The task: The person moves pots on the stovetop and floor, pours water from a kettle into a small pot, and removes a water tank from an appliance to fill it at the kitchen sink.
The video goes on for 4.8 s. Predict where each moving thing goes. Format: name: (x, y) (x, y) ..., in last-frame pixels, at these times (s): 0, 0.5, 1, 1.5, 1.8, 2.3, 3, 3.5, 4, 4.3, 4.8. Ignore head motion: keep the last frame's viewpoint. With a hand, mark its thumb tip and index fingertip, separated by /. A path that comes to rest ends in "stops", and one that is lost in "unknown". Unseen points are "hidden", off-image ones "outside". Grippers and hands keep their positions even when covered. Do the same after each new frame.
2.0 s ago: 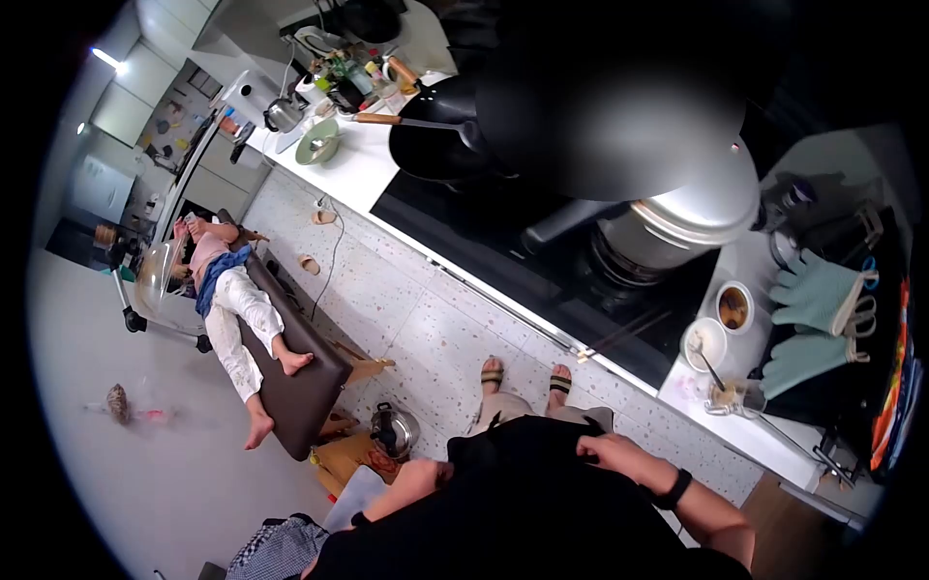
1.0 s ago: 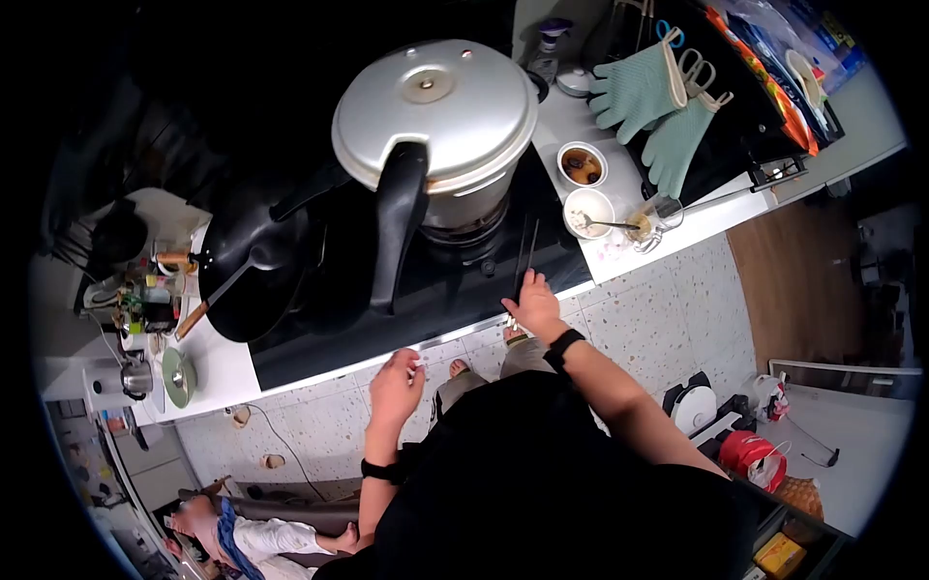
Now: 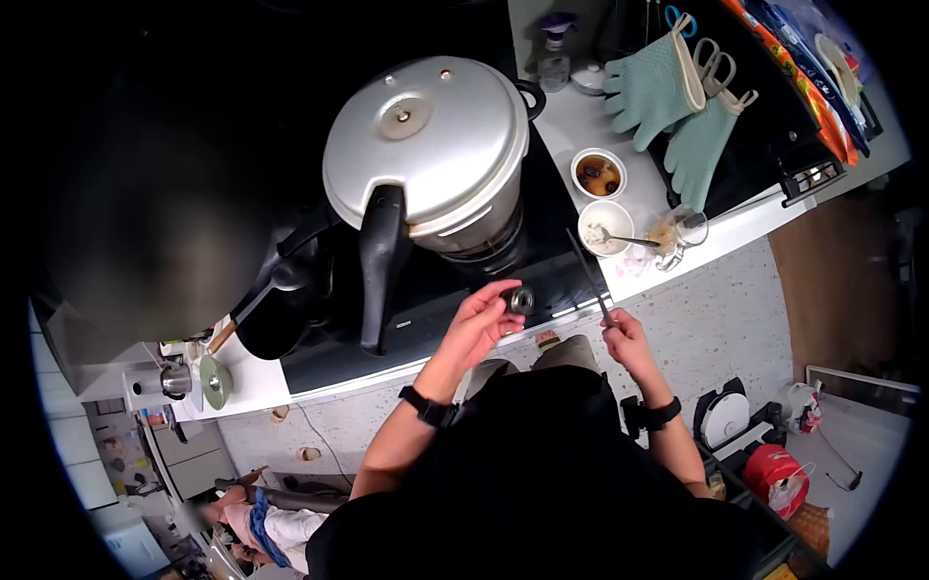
pair of dark chopsticks: (589, 275) (579, 284) (613, 289) (617, 227) (623, 211) (616, 195) (590, 239) (584, 224) stops
black pressure regulator weight: (518, 300) (350, 147) (391, 103) (396, 107) (396, 107) (396, 107) (396, 107) (396, 107) (396, 107) (400, 106) outside
aluminum pressure cooker lid with long black handle: (424, 142) (424, 142) (424, 142) (424, 142) (424, 142) (424, 142) (424, 142) (424, 142) (409, 149) (404, 149) (467, 62)
aluminum pressure cooker pot: (464, 228) (464, 228) (464, 228) (464, 228) (464, 228) (464, 228) (464, 228) (464, 228) (438, 223) (432, 233) (445, 168)
left hand: (506, 295)/(516, 282) (354, 159)/(335, 131) (403, 107)/(395, 80) (517, 364)/(526, 327) (531, 331)/(530, 306) (484, 355)/(473, 334) (386, 386)/(379, 375) (282, 277)/(258, 246) (314, 248)/(303, 222) (320, 275)/(312, 257) (327, 281)/(331, 267)
right hand: (603, 328)/(600, 322) (598, 327)/(600, 329) (620, 328)/(620, 332) (614, 246)/(622, 242) (609, 234)/(616, 229) (604, 195)/(616, 194) (594, 256)/(590, 237) (473, 312)/(466, 293) (371, 300)/(364, 289) (396, 279)/(406, 291) (477, 282)/(486, 268)

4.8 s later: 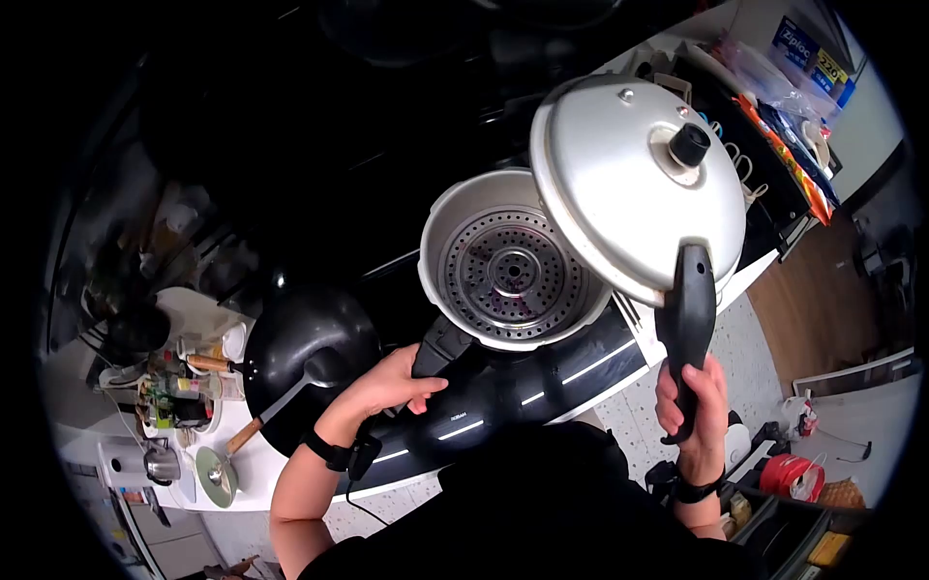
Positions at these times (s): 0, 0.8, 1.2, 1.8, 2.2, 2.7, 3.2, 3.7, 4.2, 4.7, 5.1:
black pressure regulator weight: (690, 145) (527, 198) (512, 200) (523, 207) (515, 209) (519, 205) (513, 200) (488, 433) outside outside outside
aluminum pressure cooker lid with long black handle: (642, 186) (514, 241) (507, 241) (517, 246) (521, 241) (514, 243) (527, 265) (501, 490) outside outside outside
aluminum pressure cooker pot: (514, 261) (502, 318) (509, 318) (515, 314) (516, 298) (493, 287) (509, 298) (500, 420) (447, 555) outside (537, 561)
left hand: (445, 382)/(441, 366) (520, 383)/(513, 373) (537, 377)/(530, 372) (533, 373)/(531, 371) (540, 384)/(521, 368) (527, 393)/(496, 375) (507, 446)/(487, 425) outside outside outside outside
right hand: (688, 361)/(676, 352) (577, 391)/(577, 377) (580, 364)/(587, 360) (591, 357)/(583, 368) (604, 164)/(598, 171) (517, 150)/(514, 163) (541, 138)/(533, 157) (526, 319)/(517, 329) (381, 565)/(387, 566) outside outside

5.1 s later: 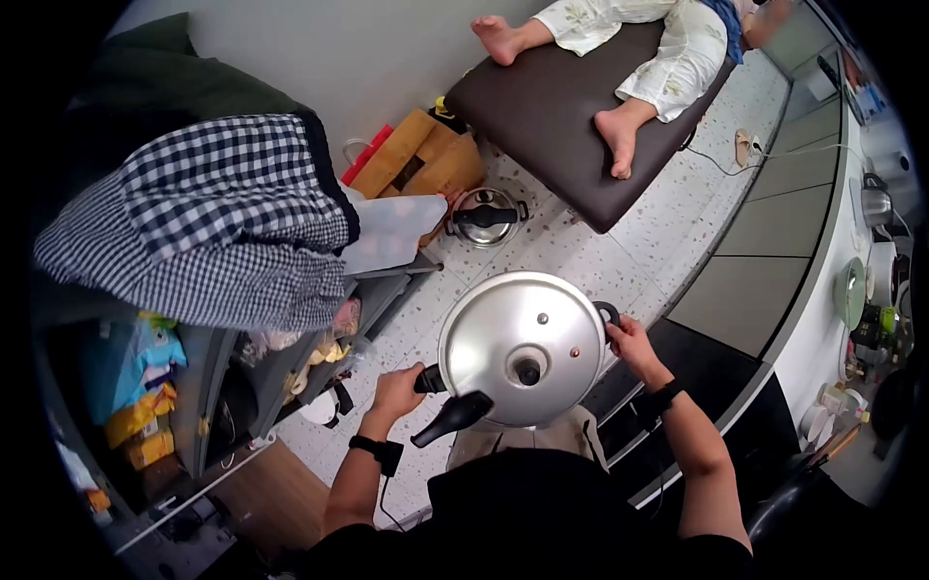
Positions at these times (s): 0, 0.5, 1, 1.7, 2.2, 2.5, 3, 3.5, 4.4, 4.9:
black pressure regulator weight: (528, 373) (477, 323) (471, 304) (460, 300) (461, 294) (461, 295) (461, 295) (461, 295) (465, 241) (457, 242)
aluminum pressure cooker lid with long black handle: (523, 348) (474, 303) (470, 288) (464, 289) (465, 285) (465, 285) (465, 285) (465, 285) (469, 241) (465, 239)
aluminum pressure cooker pot: (523, 357) (474, 306) (470, 284) (466, 286) (466, 281) (466, 287) (465, 289) (467, 288) (469, 241) (467, 238)
stainless pressure cooker with black bar lid: (486, 217) (486, 217) (486, 217) (486, 217) (486, 217) (486, 217) (506, 207) (527, 185) (520, 190) (520, 190)
left hand: (424, 384)/(422, 371) (409, 338)/(406, 326) (425, 316)/(421, 308) (430, 316)/(426, 311) (431, 312)/(427, 309) (433, 311)/(427, 309) (432, 312)/(427, 310) (435, 315)/(430, 313) (441, 280)/(436, 278) (443, 281)/(432, 267)
right hand: (607, 320)/(604, 326) (533, 279)/(535, 280) (512, 262)/(513, 263) (499, 259)/(502, 260) (500, 250)/(504, 253) (523, 201)/(527, 205) (540, 193)/(538, 198) (563, 190)/(558, 190) (498, 211)/(498, 201) (507, 217)/(507, 208)

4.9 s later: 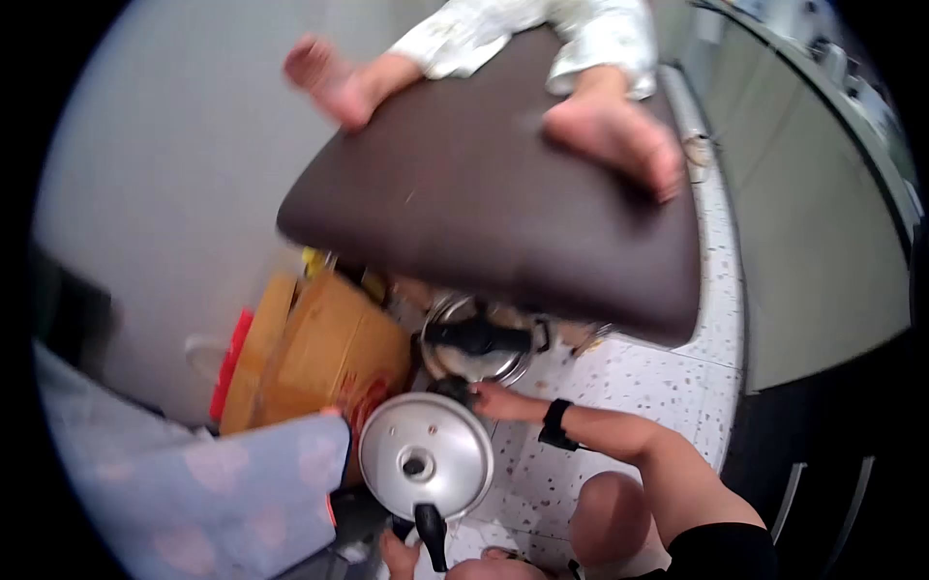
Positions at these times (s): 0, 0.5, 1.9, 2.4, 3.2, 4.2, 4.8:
black pressure regulator weight: (414, 465) (442, 498) hidden hidden hidden hidden hidden
aluminum pressure cooker lid with long black handle: (425, 457) (456, 491) hidden hidden hidden hidden hidden
aluminum pressure cooker pot: (428, 454) (459, 485) hidden hidden hidden hidden hidden
left hand: (417, 533)/(390, 519) outside/(480, 574) unknown
right hand: (474, 401)/(469, 385) (770, 440)/(752, 428) unknown

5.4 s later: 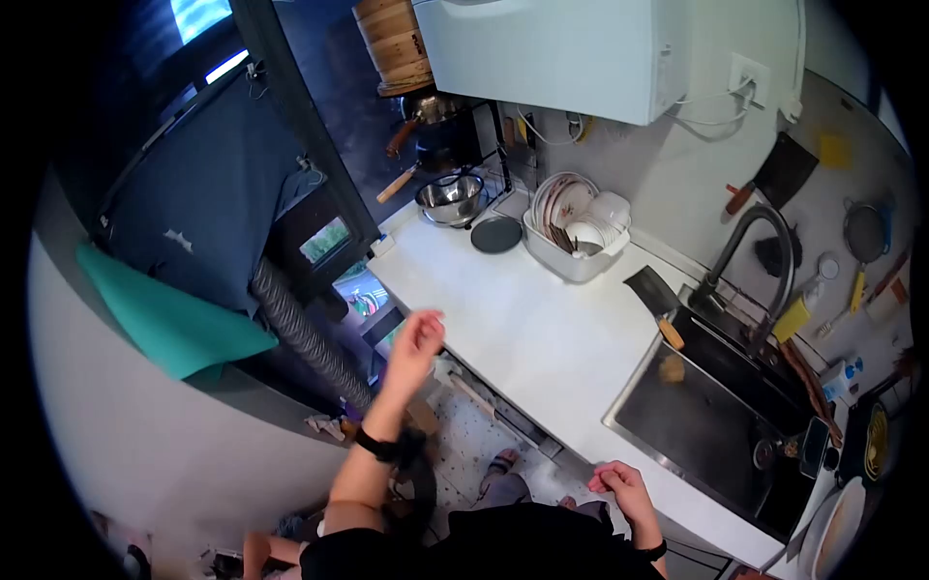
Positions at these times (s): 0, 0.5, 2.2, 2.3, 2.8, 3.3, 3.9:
steel saucepan with wooden handle: (430, 109) (436, 113) (656, 356) (695, 424) outside hidden hidden
left hand: (441, 331)/(440, 313) (412, 135)/(403, 126) (514, 399)/(527, 391) (558, 459)/(591, 450) outside outside unknown
right hand: (605, 469)/(595, 470) (569, 387)/(563, 392) (629, 530)/(628, 521) (633, 559)/(633, 551) outside unknown

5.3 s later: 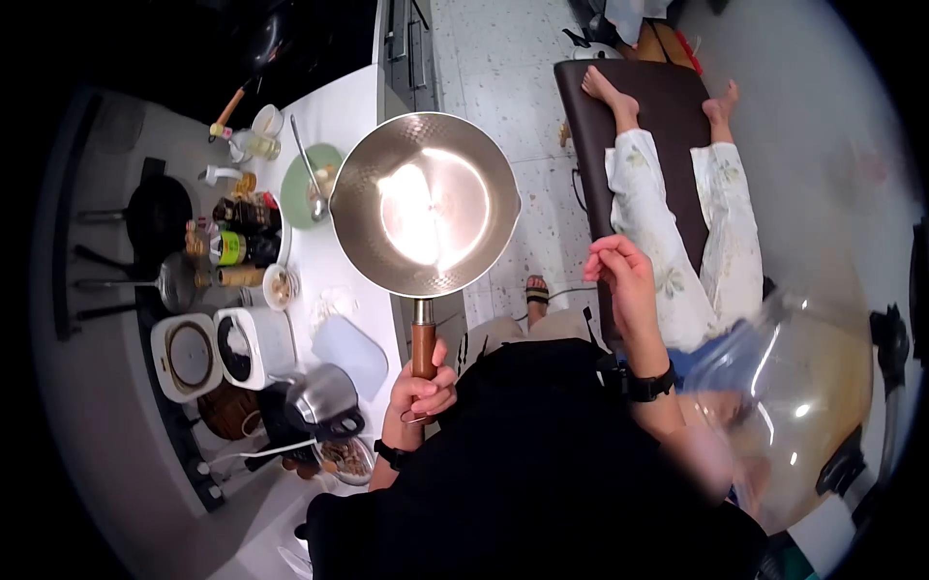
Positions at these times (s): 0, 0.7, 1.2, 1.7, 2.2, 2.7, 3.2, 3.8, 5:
steel saucepan with wooden handle: (425, 204) outside outside outside outside outside outside outside outside
left hand: (432, 385)/(433, 358) (401, 1)/outside outside outside outside outside outside outside outside
right hand: (604, 246)/(592, 246) outside outside outside outside outside outside outside outside

